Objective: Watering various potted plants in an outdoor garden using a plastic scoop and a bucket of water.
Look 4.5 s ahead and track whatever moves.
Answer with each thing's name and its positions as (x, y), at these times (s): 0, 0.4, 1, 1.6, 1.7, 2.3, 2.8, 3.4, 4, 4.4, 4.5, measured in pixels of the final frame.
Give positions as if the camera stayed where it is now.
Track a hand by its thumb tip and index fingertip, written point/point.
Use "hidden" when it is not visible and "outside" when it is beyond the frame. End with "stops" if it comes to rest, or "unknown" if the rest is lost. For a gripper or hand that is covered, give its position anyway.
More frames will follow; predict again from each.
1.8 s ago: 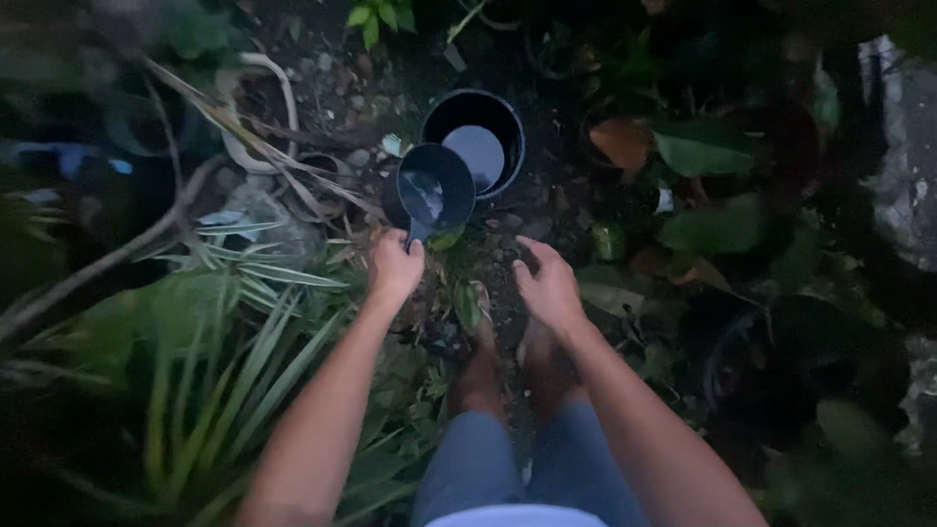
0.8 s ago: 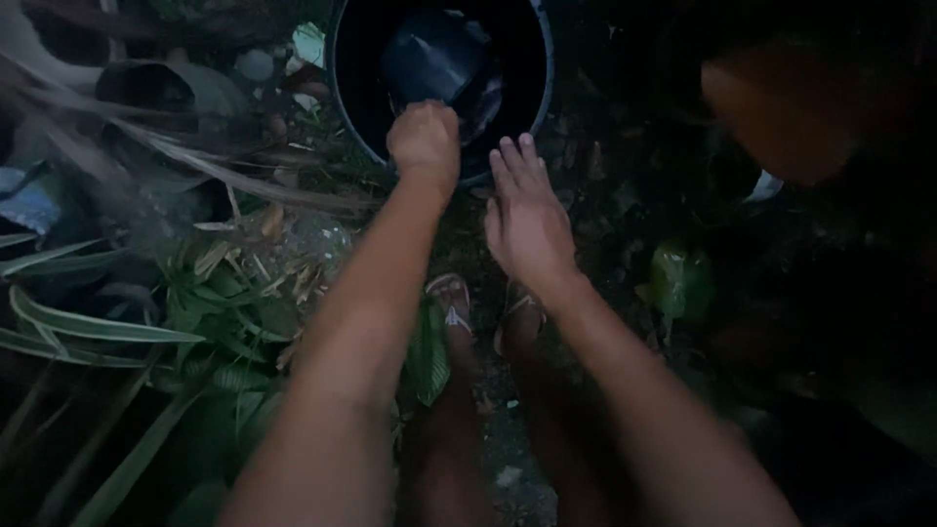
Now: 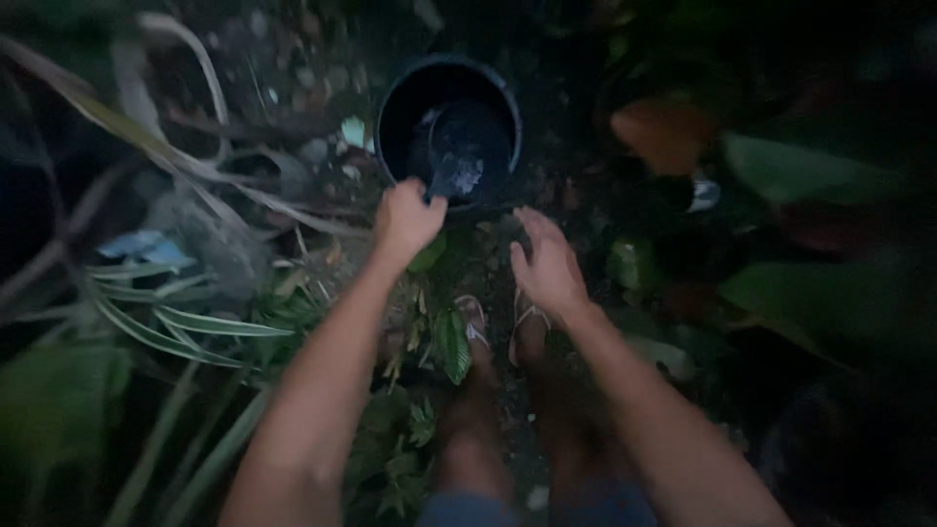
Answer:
dark plastic water scoop: (468, 149) (453, 257) outside outside outside outside outside outside outside outside outside
left hand: (440, 195)/(422, 202) (416, 327)/(404, 319) outside outside outside outside outside outside outside outside outside
right hand: (514, 244)/(521, 209) (549, 338)/(558, 304) outside outside outside outside outside outside outside outside outside

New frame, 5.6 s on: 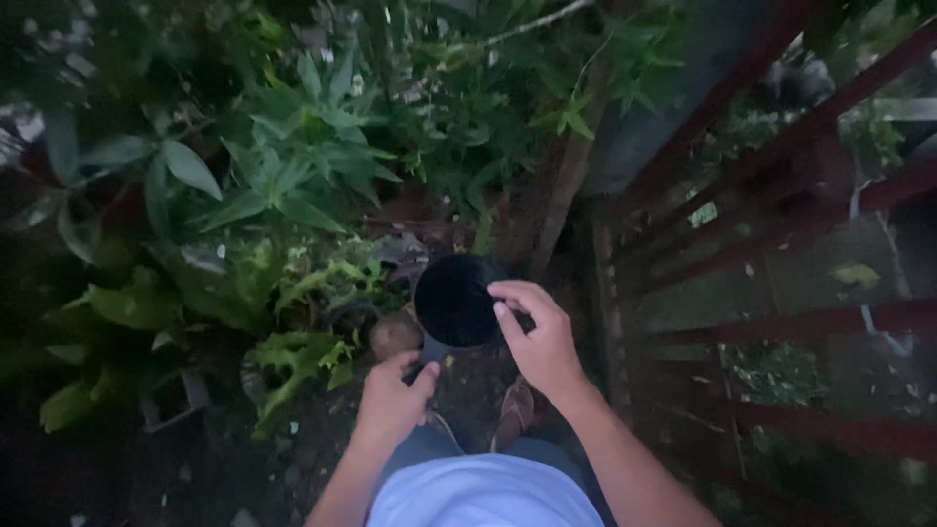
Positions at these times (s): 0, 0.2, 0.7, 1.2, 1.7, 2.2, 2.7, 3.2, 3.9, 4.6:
dark plastic water scoop: (460, 303) (452, 310) (415, 301) (463, 276) (543, 226) (575, 213) (574, 200) (552, 183) (546, 135) (536, 110)
left hand: (434, 365)/(426, 357) (427, 370)/(425, 370) (393, 360)/(388, 348) (442, 343)/(435, 325) (531, 296)/(511, 279) (561, 272)/(552, 262) (491, 197)/(522, 158) (428, 135)/(479, 100) (421, 142)/(459, 103) (418, 135)/(459, 102)
right hand: (499, 304)/(494, 288) (496, 309)/(489, 292) (447, 326)/(442, 305) (516, 309)/(529, 280) (565, 284)/(539, 302) (559, 270)/(554, 279) (586, 248)/(573, 256) (558, 234)/(558, 244) (554, 189)/(558, 199) (534, 152)/(553, 146)

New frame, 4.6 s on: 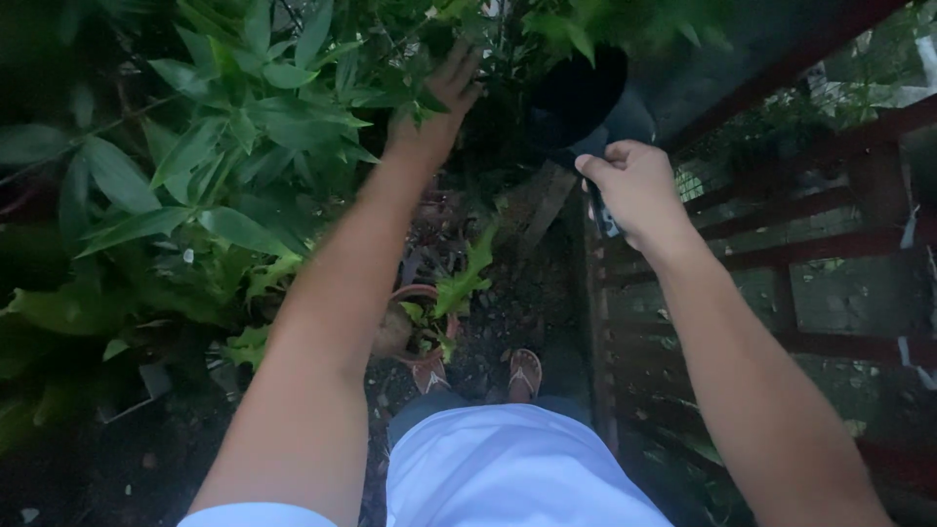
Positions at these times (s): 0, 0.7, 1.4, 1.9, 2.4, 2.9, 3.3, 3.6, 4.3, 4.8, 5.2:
dark plastic water scoop: (586, 105) (579, 95) (582, 100) (595, 128) (608, 129) (589, 116) (573, 92) (572, 90) (607, 113) (603, 212) (519, 277)
left hand: (429, 115)/(479, 78) (422, 111)/(477, 83) (430, 121)/(477, 82) (439, 143)/(475, 88) (432, 144)/(477, 91) (437, 144)/(471, 91) (434, 141)/(443, 107) (427, 129)/(429, 114) (457, 145)/(470, 105) (541, 255)/(544, 226) (524, 343)/(521, 354)
right hand: (582, 158)/(597, 148) (564, 140)/(586, 134) (579, 145)/(581, 152) (602, 172)/(601, 184) (612, 176)/(615, 192) (577, 158)/(578, 171) (553, 142)/(569, 146) (547, 142)/(568, 139) (614, 169)/(614, 178) (623, 265)/(619, 271) (557, 333)/(554, 337)

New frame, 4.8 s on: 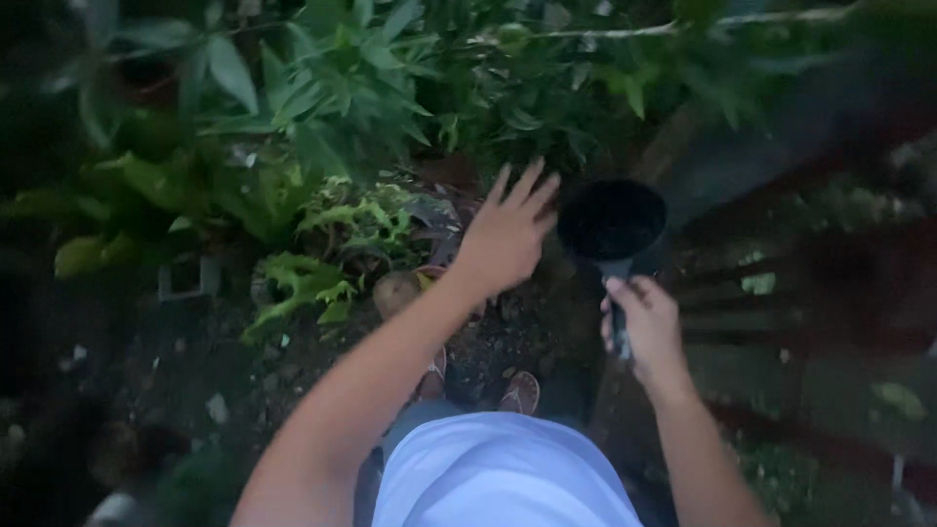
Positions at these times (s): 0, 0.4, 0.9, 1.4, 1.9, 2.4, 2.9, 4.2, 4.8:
dark plastic water scoop: (611, 225) (513, 265) (423, 251) (380, 239) (337, 240) (341, 233) (370, 205) (397, 86) (437, 80)
left hand: (534, 245)/(546, 219) (496, 326)/(492, 338) (426, 310)/(439, 324) (381, 292)/(397, 307) (336, 283)/(348, 296) (330, 281)/(344, 294) (362, 257)/(372, 266) (388, 110)/(373, 102) (406, 73)/(396, 66)
right hand: (613, 282)/(610, 289) (531, 329)/(528, 333) (441, 314)/(437, 318) (386, 304)/(386, 299) (341, 299)/(354, 307) (434, 130)/(382, 116) (479, 77)/(435, 53) (491, 70)/(448, 46) (503, 91)/(447, 47)

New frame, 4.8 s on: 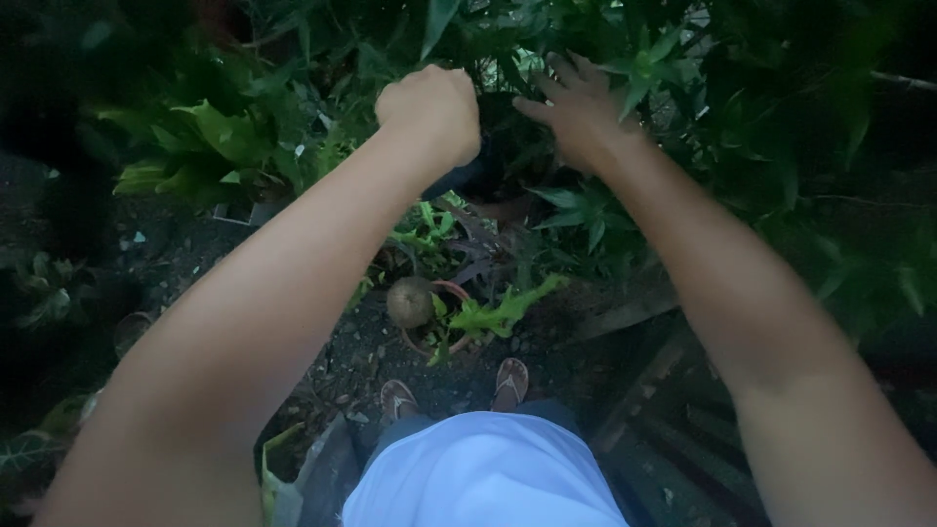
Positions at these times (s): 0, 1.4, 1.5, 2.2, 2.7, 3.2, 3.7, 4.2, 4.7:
dark plastic water scoop: (480, 146) (475, 161) (469, 156) (435, 179) (448, 152) (421, 177) (363, 221) (267, 258) (199, 260)
left hand: (449, 132)/(442, 121) (462, 131)/(461, 108) (461, 134)/(461, 109) (401, 181)/(392, 175) (455, 157)/(450, 141) (394, 188)/(380, 191) (335, 256)/(318, 254) (235, 302)/(230, 281) (169, 304)/(168, 283)
right hand: (561, 158)/(517, 98) (561, 148)/(513, 102) (559, 155)/(513, 104) (551, 152)/(513, 103) (558, 143)/(512, 105) (546, 138)/(505, 106) (510, 158)/(465, 132) (427, 201)/(414, 179) (380, 260)/(371, 236)

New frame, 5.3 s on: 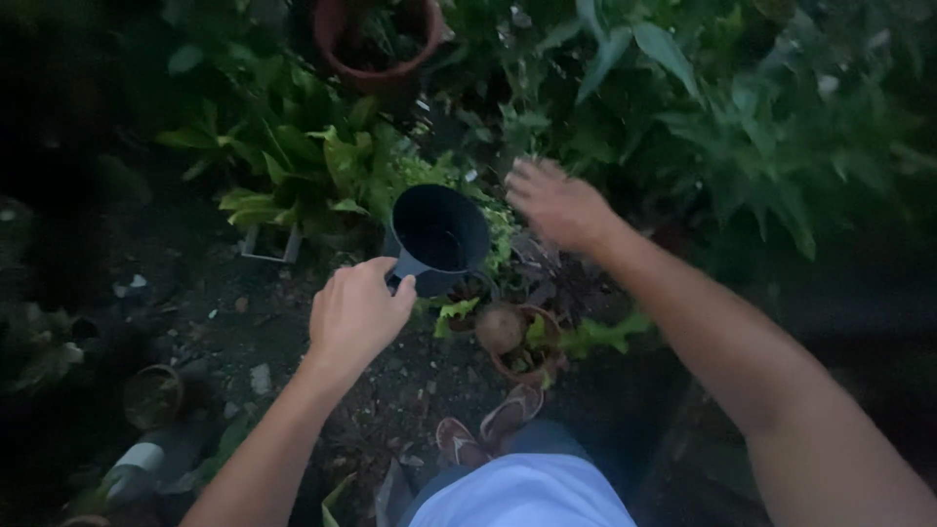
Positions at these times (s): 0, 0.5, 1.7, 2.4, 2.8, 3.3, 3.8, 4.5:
dark plastic water scoop: (438, 236) (479, 149) hidden (517, 27) (523, 73) (472, 130) (418, 203) (234, 290)
left hand: (410, 282)/(391, 263) (453, 195)/(428, 178) (522, 69)/(518, 72) (537, 69)/(540, 66) (490, 99)/(470, 98) (443, 174)/(422, 156) (392, 261)/(373, 242) (220, 354)/(207, 337)
right hand: (537, 222)/(512, 191) (589, 91)/(566, 83) (613, 104)/(591, 60) (600, 115)/(579, 66) (595, 99)/(565, 69) (549, 134)/(539, 113) (502, 190)/(484, 146) (294, 275)/(289, 253)

